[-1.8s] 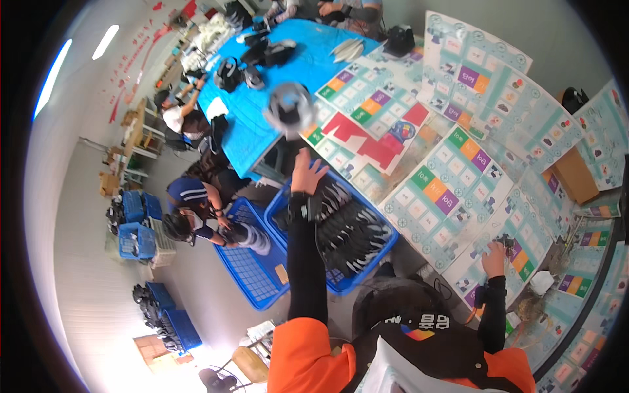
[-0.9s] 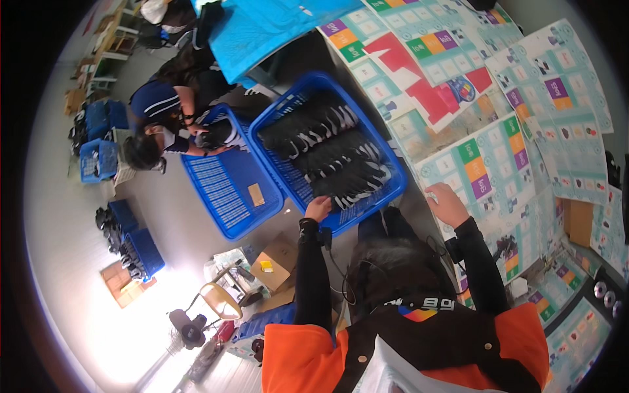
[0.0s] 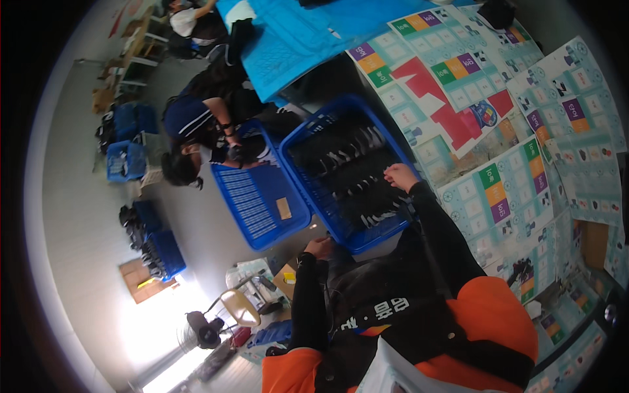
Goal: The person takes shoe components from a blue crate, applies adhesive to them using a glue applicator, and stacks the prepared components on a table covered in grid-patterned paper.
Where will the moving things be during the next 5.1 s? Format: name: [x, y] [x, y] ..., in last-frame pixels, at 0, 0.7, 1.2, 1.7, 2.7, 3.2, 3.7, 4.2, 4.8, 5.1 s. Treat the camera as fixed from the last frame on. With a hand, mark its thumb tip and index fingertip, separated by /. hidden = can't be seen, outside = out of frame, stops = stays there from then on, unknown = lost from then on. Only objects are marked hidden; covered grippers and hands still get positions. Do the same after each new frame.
nested stack of black shoe uppers: [337, 145] [322, 142] [336, 139] [332, 143] [377, 138] [475, 134] [471, 128] [489, 131] [483, 119] [483, 130]
black and gray shoe upper: hidden hidden hidden hidden hidden hidden hidden [398, 138] [359, 165] [368, 232]
left hand: [332, 236]/[335, 237] [312, 167]/[312, 177] [322, 161]/[313, 174] [316, 165]/[315, 167] [308, 136]/[310, 123] [498, 90]/[499, 84] [405, 97]/[386, 85] [414, 155]/[419, 152] [363, 165]/[367, 172] [348, 216]/[361, 210]
right hand: [390, 171]/[388, 174] [372, 141]/[379, 140] [369, 129]/[380, 124] [363, 139]/[369, 135] [385, 217]/[385, 211] [389, 162]/[383, 159] [383, 156]/[369, 154] [437, 185]/[461, 157] [440, 181]/[435, 159] [379, 258]/[374, 225]

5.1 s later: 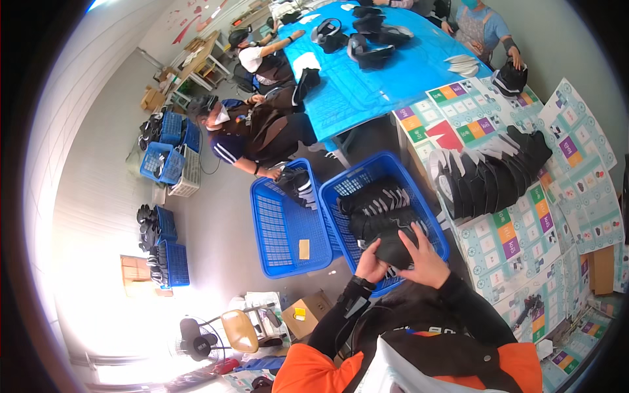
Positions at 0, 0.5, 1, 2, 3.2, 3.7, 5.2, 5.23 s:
black and gray shoe upper: [395, 248] [357, 262] [350, 276] [420, 274] [466, 300] [455, 292] [445, 283] [445, 287]
left hand: [377, 238]/[389, 234] [345, 259]/[359, 255] [339, 274]/[347, 269] [376, 280]/[376, 269] [463, 290]/[468, 276] [443, 280]/[447, 261] [420, 273]/[421, 255] [440, 276]/[441, 256]
right hand: [404, 267]/[404, 230] outside/[345, 363] outside [449, 262]/[449, 239] [486, 285]/[491, 269] [480, 276]/[482, 265] [474, 252]/[476, 250] [469, 256]/[472, 254]

